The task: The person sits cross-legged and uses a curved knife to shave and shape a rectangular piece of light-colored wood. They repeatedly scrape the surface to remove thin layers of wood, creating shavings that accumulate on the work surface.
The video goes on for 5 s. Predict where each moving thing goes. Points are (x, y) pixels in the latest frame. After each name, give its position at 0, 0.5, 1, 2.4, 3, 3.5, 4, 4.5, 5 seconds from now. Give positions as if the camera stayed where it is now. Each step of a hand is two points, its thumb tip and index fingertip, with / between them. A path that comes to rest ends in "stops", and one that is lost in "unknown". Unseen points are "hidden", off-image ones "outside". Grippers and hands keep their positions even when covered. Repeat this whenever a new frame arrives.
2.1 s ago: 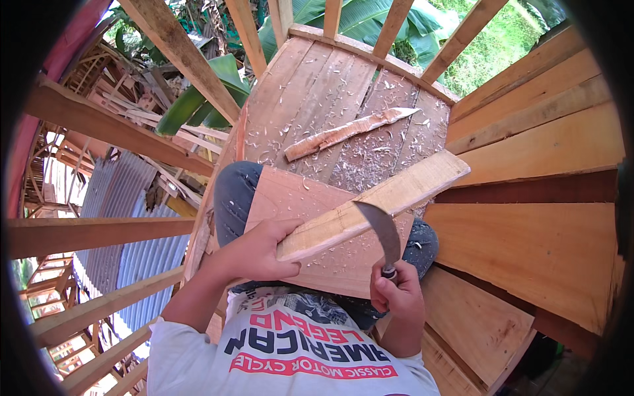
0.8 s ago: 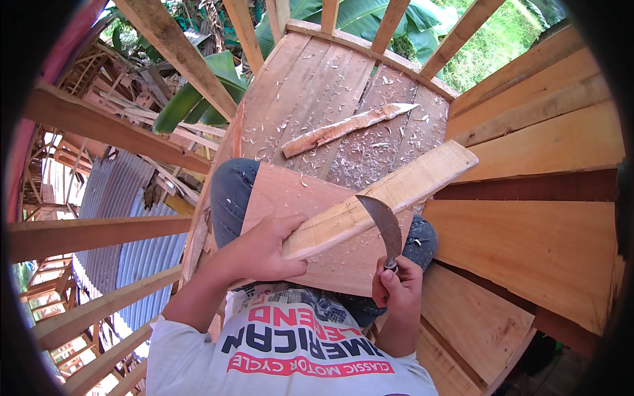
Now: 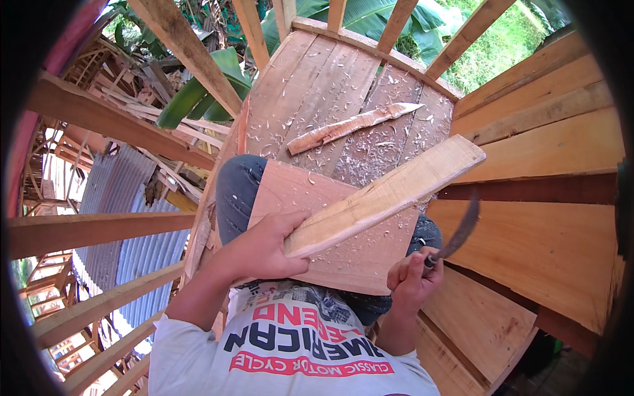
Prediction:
light wooden plank: (384, 197) (375, 197) (374, 201) (370, 207) (351, 206) (364, 190) (374, 195) (346, 188) (285, 184)
curved knife: (458, 238) (400, 216) (439, 223) (449, 227) (499, 234) (377, 220) (393, 219) (382, 200) (425, 149)
left hand: (304, 260)/(313, 231) (301, 264)/(308, 235) (299, 266)/(305, 239) (291, 271)/(305, 239) (283, 274)/(293, 241) (298, 261)/(290, 233) (308, 266)/(296, 230) (287, 264)/(279, 235) (260, 263)/(251, 237)
right hand: (420, 254)/(416, 256) (385, 263)/(384, 267) (412, 259)/(412, 259) (416, 266)/(419, 269) (469, 255)/(464, 256) (376, 248)/(376, 249) (391, 226)/(420, 238) (378, 208)/(415, 221) (421, 167)/(430, 193)

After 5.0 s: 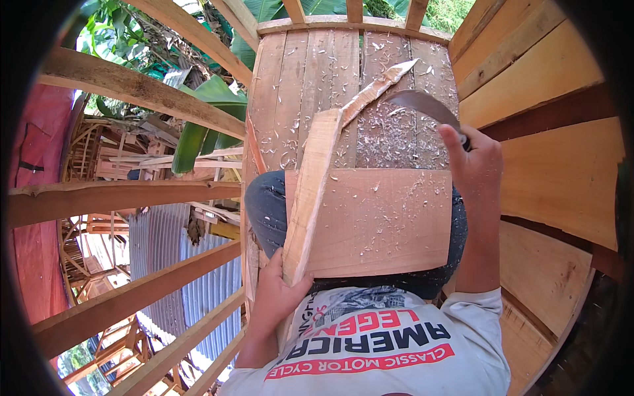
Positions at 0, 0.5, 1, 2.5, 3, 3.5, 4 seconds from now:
light wooden plank: (311, 190) (345, 174) (338, 176) (333, 197) (353, 209) (345, 201) (348, 202)
curved knife: (434, 109) (401, 134) (365, 182) (413, 171) (439, 123) (373, 195) (381, 189)
left hand: (311, 273)/(296, 250) (325, 264)/(305, 245) (320, 261)/(298, 244) (322, 275)/(305, 252) (334, 286)/(314, 265) (333, 283)/(316, 260) (336, 288)/(320, 263)
right hand: (436, 130)/(456, 153) (406, 146)/(436, 161) (371, 194)/(408, 191) (416, 182)/(442, 193) (444, 140)/(461, 166) (381, 206)/(418, 198) (385, 197)/(426, 191)

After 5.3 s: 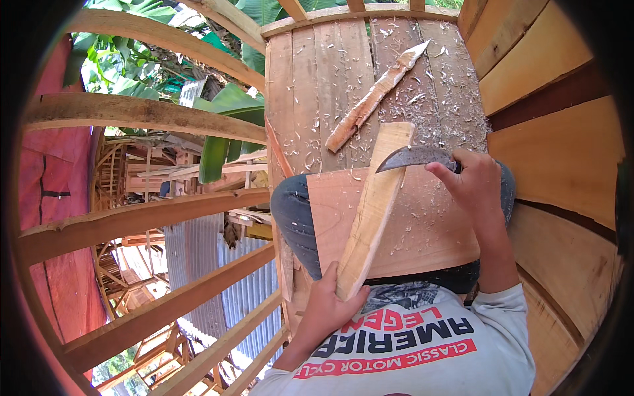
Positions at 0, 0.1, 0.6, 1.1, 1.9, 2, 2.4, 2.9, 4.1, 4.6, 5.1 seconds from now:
light wooden plank: (374, 208) (377, 205) (374, 198) (417, 240) (373, 194) (403, 229) (390, 213) (377, 207) (369, 210) (395, 187) (423, 182)
curved knife: (419, 156) (422, 150) (402, 207) (509, 98) (424, 155) (504, 79) (452, 115) (448, 132) (435, 145) (501, 122) (462, 175)
left hand: (367, 287)/(350, 267) (367, 289)/(350, 270) (362, 281)/(337, 266) (368, 305)/(348, 287) (361, 284)/(335, 269) (360, 296)/(337, 281) (362, 293)/(340, 275) (366, 295)/(343, 279) (357, 293)/(332, 271) (371, 276)/(334, 258) (433, 238)/(409, 202)
right hand: (424, 164)/(459, 171) (434, 149)/(462, 166) (406, 219)/(442, 213) (507, 113)/(524, 148) (429, 153)/(471, 165) (510, 98)/(528, 137) (452, 130)/(482, 151) (452, 145)/(481, 159) (455, 158)/(474, 177) (499, 139)/(503, 166) (445, 202)/(445, 206)

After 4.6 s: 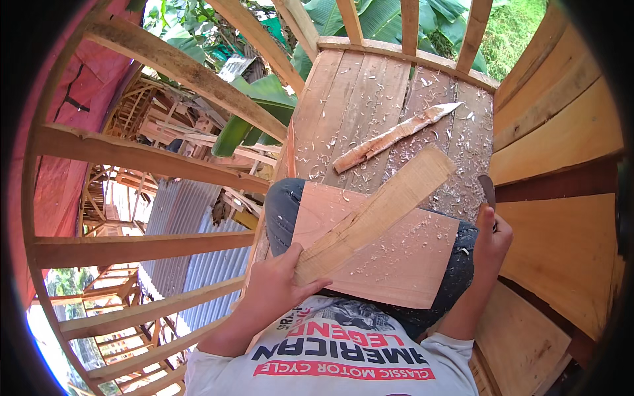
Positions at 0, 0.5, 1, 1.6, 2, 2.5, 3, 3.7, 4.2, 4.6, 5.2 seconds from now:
light wooden plank: (374, 217) (396, 218) (380, 185) (336, 158) (345, 148) (387, 179) (388, 213) (399, 233) (430, 236) (407, 214) (424, 216)
curved knife: (488, 193) (434, 226) (438, 236) (406, 230) (411, 238) (429, 234) (400, 229) (441, 205) (484, 211) (398, 266) (411, 247)
left hand: (328, 282)/(303, 256) (388, 266)/(380, 232) (400, 207)/(381, 164) (362, 199)/(351, 164) (379, 201)/(365, 152) (386, 234)/(388, 209) (376, 272)/(389, 247) (369, 295)/(401, 266) (358, 325)/(364, 322) (365, 300)/(369, 292) (371, 306)/(374, 296)
right hand: (480, 206)/(479, 232) (412, 243)/(412, 248) (400, 276)/(402, 255) (378, 289)/(387, 249) (374, 273)/(393, 244) (417, 246)/(420, 262) (395, 236)/(435, 239) (397, 225)/(398, 227) (441, 221)/(440, 230) (385, 271)/(395, 280) (393, 258)/(429, 260)

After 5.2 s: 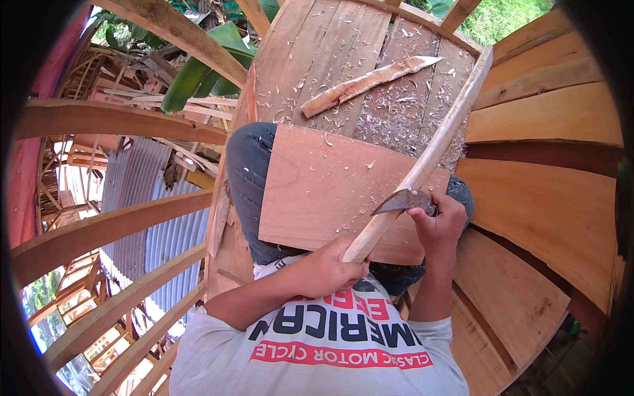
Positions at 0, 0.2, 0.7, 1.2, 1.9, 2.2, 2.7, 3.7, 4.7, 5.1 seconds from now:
light wooden plank: (426, 166) (413, 161) (411, 156) (404, 159) (398, 150) (396, 149) (387, 150) (404, 177) (394, 174) (404, 180)
curved knife: (406, 200) (399, 190) (383, 202) (393, 187) (392, 178) (378, 185) (347, 211) (409, 191) (440, 173) (377, 210)
left hand: (369, 270)/(370, 258) (369, 272)/(370, 258) (364, 268)/(365, 255) (358, 265)/(360, 253) (344, 262)/(348, 251) (345, 259)/(346, 247) (334, 251)/(336, 236) (332, 267)/(335, 255) (324, 273)/(327, 260) (330, 277)/(334, 263)
right hand: (389, 212)/(423, 215) (392, 202)/(422, 211) (374, 217)/(407, 217) (382, 204)/(410, 211) (389, 199)/(414, 213) (375, 205)/(403, 216) (354, 221)/(392, 221) (404, 203)/(434, 218) (448, 179)/(461, 208) (391, 210)/(420, 223)

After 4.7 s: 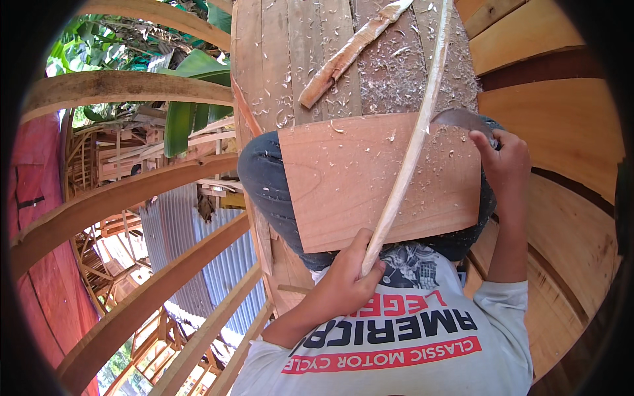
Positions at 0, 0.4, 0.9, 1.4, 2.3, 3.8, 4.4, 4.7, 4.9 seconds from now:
light wooden plank: (418, 139) (431, 141) (417, 129) (427, 130) (404, 136) (402, 174) (405, 171) (407, 170) (411, 173)
curved knife: (466, 120) (414, 186) (393, 205) (426, 150) (411, 166) (430, 148) (393, 194) (402, 186) (423, 167)
left hand: (379, 266)/(379, 252) (386, 270)/(387, 254) (380, 270)/(377, 251) (384, 282)/(383, 265) (347, 276)/(347, 262) (344, 294)/(351, 271) (350, 284)/(347, 269) (352, 281)/(349, 265) (355, 280)/(351, 264)
right hand: (476, 124)/(499, 151) (429, 182)/(463, 182) (410, 208)/(445, 200) (432, 165)/(474, 162) (422, 184)/(452, 188) (444, 216)/(442, 188) (425, 215)/(436, 204) (429, 197)/(453, 199) (440, 185)/(465, 192)

